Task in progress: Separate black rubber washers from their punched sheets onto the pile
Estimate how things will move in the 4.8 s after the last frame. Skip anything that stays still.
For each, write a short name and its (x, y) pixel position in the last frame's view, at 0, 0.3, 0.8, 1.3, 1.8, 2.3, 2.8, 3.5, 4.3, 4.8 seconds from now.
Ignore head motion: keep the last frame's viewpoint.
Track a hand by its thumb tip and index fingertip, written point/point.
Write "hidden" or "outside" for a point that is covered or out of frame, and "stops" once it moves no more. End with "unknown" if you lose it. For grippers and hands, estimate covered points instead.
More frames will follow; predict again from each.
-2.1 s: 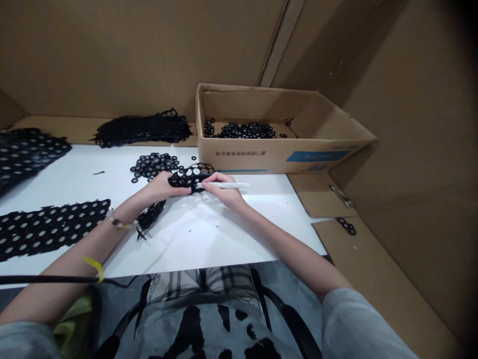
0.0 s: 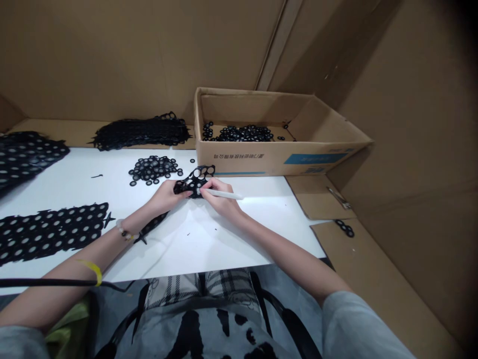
black punched rubber sheet: (189, 184) (188, 181) (186, 184) (186, 182) (186, 181) (182, 181) (182, 177) (183, 182) (176, 177) (172, 187)
left hand: (195, 192)/(189, 195) (193, 190)/(185, 190) (196, 196)/(192, 187) (194, 193)/(188, 186) (195, 192)/(188, 187) (195, 194)/(190, 184) (193, 187)/(185, 182) (195, 192)/(191, 174) (190, 184)/(182, 176) (177, 170)/(168, 153)
right hand: (202, 190)/(204, 193) (200, 188)/(203, 190) (202, 187)/(206, 189) (202, 188)/(207, 191) (200, 189)/(202, 193) (201, 186)/(206, 188) (203, 184)/(209, 187) (201, 187)/(204, 192) (213, 182)/(204, 180) (203, 185)/(207, 189)

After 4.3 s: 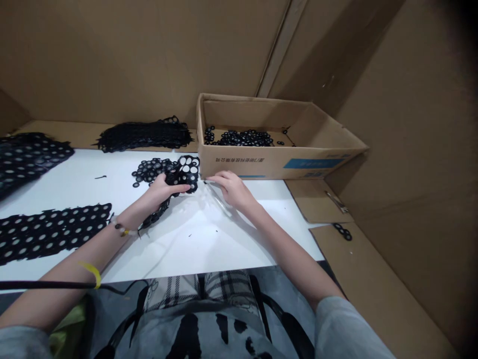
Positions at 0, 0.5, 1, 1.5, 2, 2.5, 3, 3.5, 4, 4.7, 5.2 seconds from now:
black punched rubber sheet: (179, 179) (176, 189) (165, 190) (174, 188) (182, 192) (187, 192) (177, 199) (180, 198) (176, 203) stops
white pen-shaped tool: (215, 192) hidden hidden hidden hidden (223, 209) (223, 209) (223, 209) hidden hidden hidden
left hand: (193, 186)/(184, 178) (180, 172)/(172, 156) (197, 198)/(190, 206) (157, 162)/(159, 170) (181, 174)/(185, 169) (180, 183)/(178, 188) (167, 188)/(165, 191) (175, 189)/(174, 192) (180, 177)/(176, 180) (192, 203)/(186, 208) (159, 170)/(156, 176)
right hand: (215, 184)/(206, 183) (205, 187)/(209, 191) (199, 198)/(204, 200) (214, 188)/(218, 189) (204, 194)/(200, 177) (222, 192)/(208, 171) (217, 194)/(204, 180) (220, 189)/(218, 187) (210, 197)/(209, 195) (207, 204)/(200, 200) (213, 201)/(206, 197)

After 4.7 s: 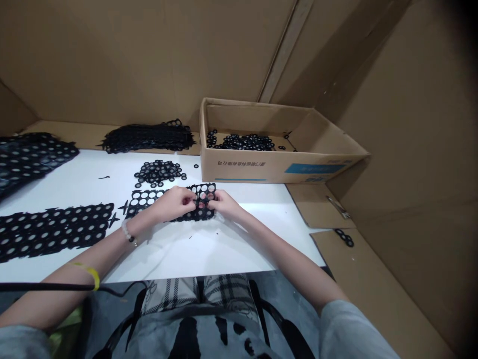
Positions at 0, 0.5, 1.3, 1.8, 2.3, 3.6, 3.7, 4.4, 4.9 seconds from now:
black punched rubber sheet: (176, 202) (176, 205) (182, 208) (170, 203) (169, 203) (181, 202) (180, 203) (179, 203) (186, 203)
left hand: (193, 205)/(187, 210) (162, 171)/(158, 177) (189, 191)/(179, 194) (198, 207)/(191, 211) (196, 209)/(193, 213) (199, 209)/(185, 209) (200, 209)/(187, 211) (158, 171)/(155, 175) (195, 199)/(183, 201)

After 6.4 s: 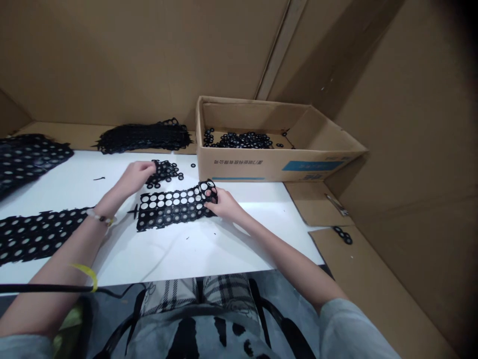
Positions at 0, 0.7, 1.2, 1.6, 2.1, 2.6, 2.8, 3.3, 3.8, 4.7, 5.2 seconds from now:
black punched rubber sheet: (176, 206) (185, 204) (181, 204) (184, 201) (186, 203) (183, 214) (187, 214) (194, 203) (196, 203) stops
right hand: (206, 204)/(208, 199) (205, 203)/(206, 188) (211, 200)/(208, 185) (201, 200)/(210, 180) (203, 192)/(204, 186) (199, 211)/(199, 205) (200, 212)/(202, 207) (200, 204)/(201, 197) (199, 208)/(198, 198) (200, 206)/(203, 202) (201, 210)/(208, 209)

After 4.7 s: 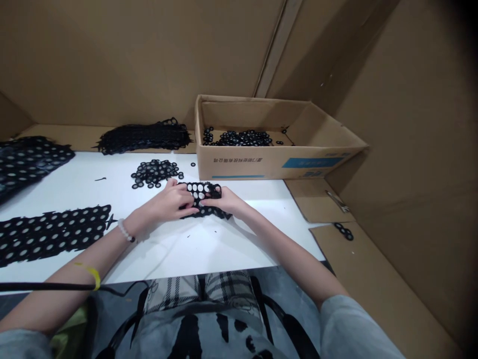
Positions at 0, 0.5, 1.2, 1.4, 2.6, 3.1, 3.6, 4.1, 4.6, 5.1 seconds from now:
black punched rubber sheet: (199, 200) (200, 203) (196, 201) (193, 202) (198, 199) (204, 199) (201, 196) (208, 197) (200, 200) (203, 198)
left hand: (199, 210)/(185, 211) (200, 210)/(187, 211) (183, 195)/(175, 201) (163, 173)/(157, 181) (156, 166)/(159, 164) (196, 201)/(186, 204) (159, 165)/(162, 171) (193, 189)/(195, 179) (196, 195)/(191, 185) (196, 205)/(186, 206)
right hand: (201, 205)/(203, 200) (202, 209)/(208, 207) (202, 207)/(205, 203) (204, 207)/(206, 205) (211, 206)/(199, 195) (214, 208)/(202, 193) (215, 205)/(203, 192) (216, 203)/(204, 189) (198, 205)/(199, 195) (200, 202)/(204, 193)

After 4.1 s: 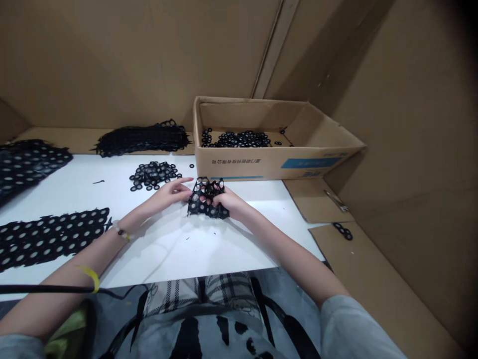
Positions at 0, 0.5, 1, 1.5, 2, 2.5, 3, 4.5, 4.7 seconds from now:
left hand: (192, 191)/(193, 181) (195, 197)/(189, 187) (195, 207)/(185, 208) (188, 206)/(185, 209) (185, 202)/(182, 205) (159, 172)/(157, 179) (174, 178)/(173, 182) (198, 195)/(196, 197) (196, 194)/(197, 195)
right hand: (215, 204)/(203, 191) (197, 207)/(197, 197) (199, 204)/(203, 195) (196, 209)/(201, 203) (200, 203)/(205, 199) (207, 198)/(209, 193) (207, 197)/(201, 191) (199, 197)/(199, 191) (201, 194)/(200, 190)

